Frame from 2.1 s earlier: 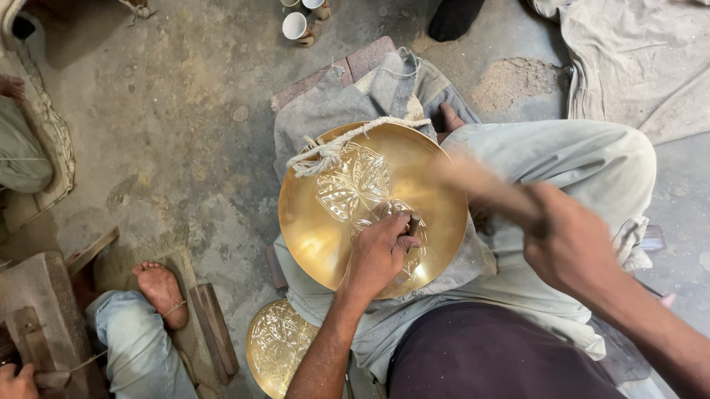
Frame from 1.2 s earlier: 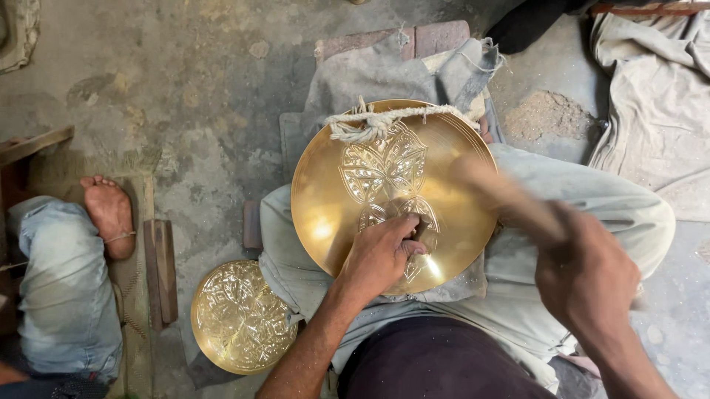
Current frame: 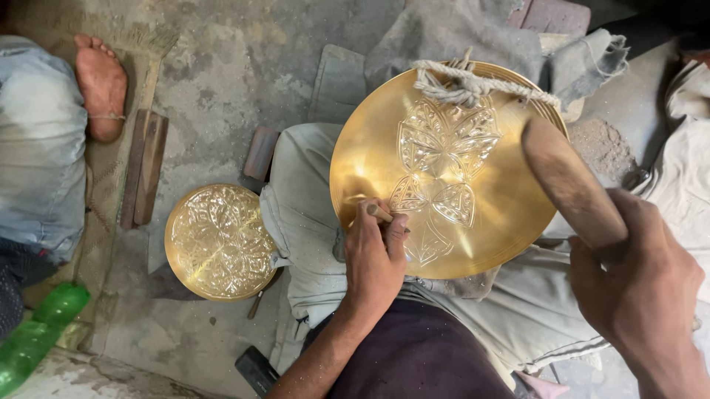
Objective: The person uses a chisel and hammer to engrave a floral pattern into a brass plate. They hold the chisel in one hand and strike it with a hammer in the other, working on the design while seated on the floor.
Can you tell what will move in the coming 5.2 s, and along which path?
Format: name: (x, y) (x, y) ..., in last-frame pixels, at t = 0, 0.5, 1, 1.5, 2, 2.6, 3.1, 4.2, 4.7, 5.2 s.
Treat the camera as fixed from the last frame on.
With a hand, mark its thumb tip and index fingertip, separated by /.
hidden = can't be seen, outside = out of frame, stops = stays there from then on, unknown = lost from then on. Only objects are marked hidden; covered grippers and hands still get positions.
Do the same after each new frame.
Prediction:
small metal chisel: (383, 216) (386, 225) (396, 222) hidden hidden (391, 222) (399, 230) (440, 217) (471, 243) (468, 246)
wooden mallet stick: (586, 205) (501, 186) (493, 188) (502, 192) (505, 197) (521, 211) (502, 193) (566, 265) (619, 312) (587, 288)
left hand: (404, 216)/(391, 214) (408, 220)/(391, 225) (416, 221)/(399, 220) (421, 226)/(404, 216) (429, 232)/(411, 219) (411, 225)/(397, 219) (424, 235)/(405, 226) (448, 233)/(442, 214) (451, 252)/(472, 234) (445, 244)/(472, 234)
right hand: (580, 243)/(610, 205) (510, 176)/(496, 149) (531, 184)/(506, 154) (558, 200)/(520, 161) (552, 190)/(522, 162) (592, 237)/(553, 185) (543, 220)/(532, 171) (604, 301)/(594, 253) (558, 330)/(598, 307) (561, 317)/(581, 290)

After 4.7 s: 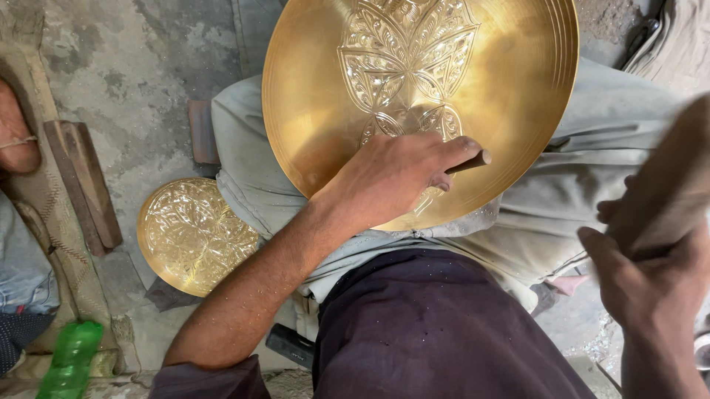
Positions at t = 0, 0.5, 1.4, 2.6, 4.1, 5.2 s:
small metal chisel: (468, 162) (465, 167) (490, 174) (470, 160) hidden (363, 165)
wooden mallet stick: (663, 194) (620, 176) (603, 250) (570, 205) (468, 115) (390, 92)
left hand: (447, 179)/(467, 151) (438, 173)/(467, 151) (461, 170)/(499, 163) (438, 163)/(478, 145) (372, 171)/(359, 173) (386, 158)/(368, 172)
right hand: (590, 233)/(634, 194) (592, 218)/(612, 180) (563, 276)/(604, 256) (587, 225)/(592, 190) (544, 101)/(468, 20) (478, 62)/(405, 17)

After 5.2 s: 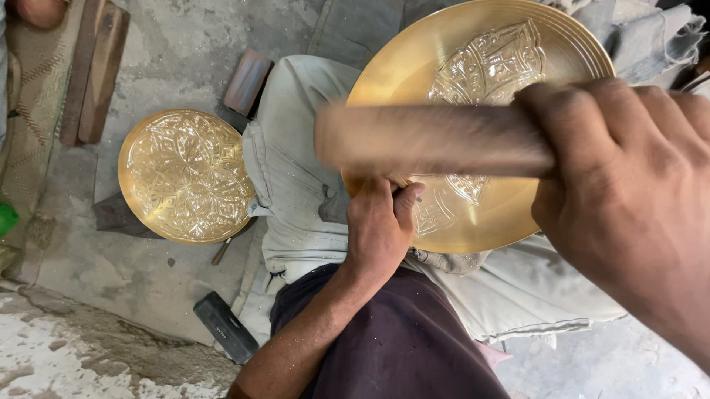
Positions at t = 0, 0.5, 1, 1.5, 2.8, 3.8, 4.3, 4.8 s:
small metal chisel: (399, 184) (410, 185) (428, 177) (423, 173) (432, 184) (477, 208) (451, 195) (423, 180)
wooden mallet stick: (488, 141) (521, 147) (567, 160) (617, 244) (546, 195) (544, 259) (567, 245) (569, 185)
left hand: (421, 187)/(400, 191) (432, 189)/(412, 185) (435, 194)/(428, 176) (446, 184)/(426, 170) (444, 203)/(433, 182) (457, 220)/(478, 198) (446, 185)/(436, 167) (446, 192)/(428, 177)
right hand: (559, 151)/(533, 99) (588, 154)/(555, 101) (615, 200)/(604, 151) (591, 277)/(639, 249) (602, 237)/(599, 193) (566, 300)/(574, 266) (605, 277)/(611, 236) (604, 222)/(626, 174)

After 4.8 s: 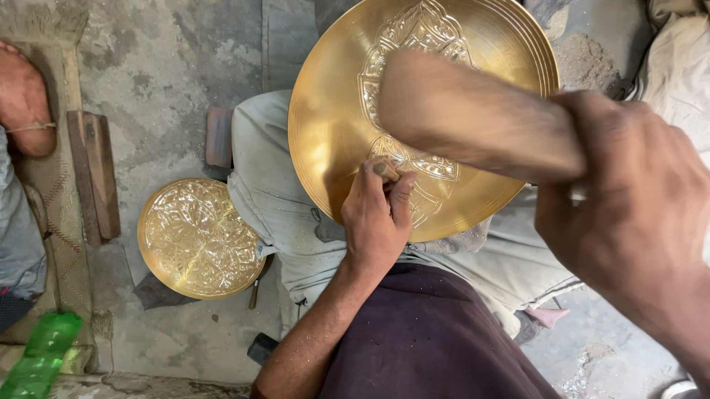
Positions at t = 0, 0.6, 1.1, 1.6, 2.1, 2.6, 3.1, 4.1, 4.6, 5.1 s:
small metal chisel: (388, 173) (411, 167) (430, 161) (455, 149) (465, 174) (436, 154) (450, 173) (388, 174) (372, 175) (376, 171)
wooden mallet stick: (516, 133) (499, 156) (571, 163) (602, 214) (566, 206) (571, 202) (627, 212) (524, 151) (502, 115) (489, 133)
left hand: (414, 177)/(393, 168) (416, 182)/(397, 174) (442, 183)/(429, 158) (456, 176)/(450, 148) (450, 183)/(465, 166) (443, 176)/(439, 148) (438, 184)/(456, 164) (406, 174)/(385, 164) (399, 176)/(381, 172) (407, 178)/(389, 176)
right hand: (568, 158)/(564, 103) (569, 152)/(533, 104) (614, 185)/(600, 150) (583, 249)/(618, 223) (600, 240)/(608, 207) (593, 230)/(595, 200) (572, 217)/(586, 206) (583, 172)/(543, 116) (538, 132)/(518, 87) (549, 137)/(516, 100)

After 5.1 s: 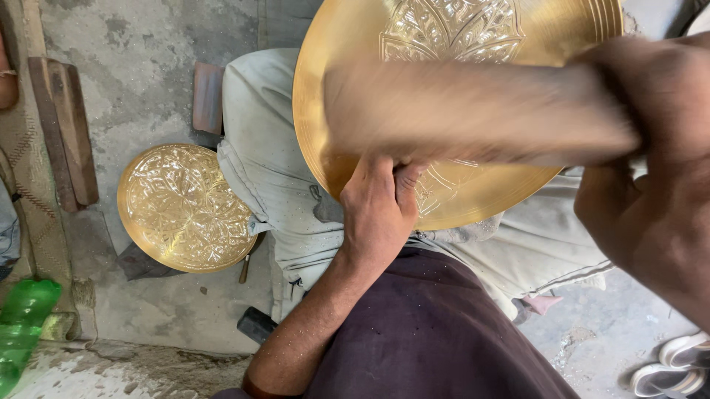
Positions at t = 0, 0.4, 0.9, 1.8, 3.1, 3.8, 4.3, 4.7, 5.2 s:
small metal chisel: (390, 152) (394, 148) (408, 157) (477, 149) (273, 81) outside outside outside (198, 70)
wooden mallet stick: (516, 114) (562, 115) (532, 122) (677, 159) (462, 270) stops
large brass plate with partial floral engraving: (456, 89) (456, 89) (456, 89) (456, 89) (425, 129) (442, 107) stops
knotted white rope: hidden hidden hidden outside outside outside outside (493, 15) (507, 25)
left hand: (424, 162)/(403, 159) (425, 154)/(404, 148) (431, 161)/(410, 152) (462, 166)/(473, 142) (349, 75)/outside outside outside outside (216, 71)/(218, 36)
right hand: (608, 128)/(582, 79) (654, 153)/(656, 62) (634, 125)/(609, 78) (635, 217)/(693, 184) (679, 124)/outside outside outside (490, 153)/(695, 81) (636, 245)/(635, 237)

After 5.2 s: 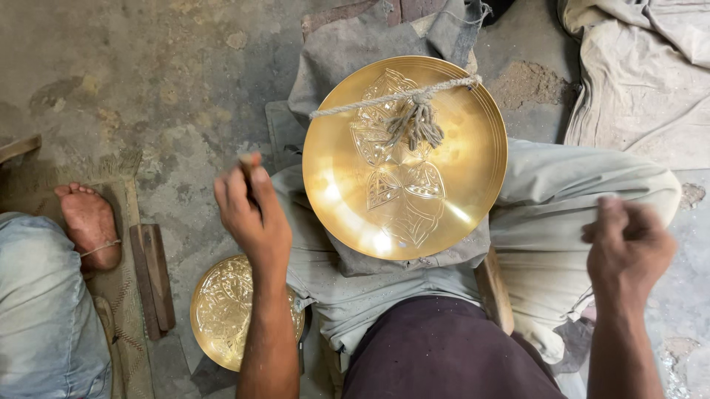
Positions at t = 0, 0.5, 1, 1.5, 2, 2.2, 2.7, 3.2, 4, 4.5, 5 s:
small metal chisel: (248, 177) (305, 263) (399, 189) (404, 179) (453, 186) (449, 188) (446, 187) (439, 189) (450, 204) (373, 202) (372, 204)
wooden mallet stick: (495, 294) (497, 259) (576, 269) (550, 277) (596, 220) (552, 223) (547, 203) (553, 201) (533, 250) (587, 220) (475, 149)
left hand: (258, 174)/(256, 158) (321, 260)/(311, 253) (415, 192)/(401, 192) (417, 185)/(410, 173) (448, 199)/(453, 178) (450, 200)/(450, 183) (442, 200)/(450, 180) (442, 205)/(443, 182) (441, 215)/(451, 196) (388, 196)/(376, 196) (389, 200)/(378, 204)
right hand: (600, 203)/(603, 200) (479, 281)/(495, 226) (548, 281)/(565, 272) (530, 279)/(561, 268) (556, 239)/(587, 221) (570, 225)/(568, 199) (565, 207)/(559, 175) (556, 219)/(567, 186) (551, 260)/(551, 227) (556, 246)/(580, 224) (493, 157)/(485, 110)

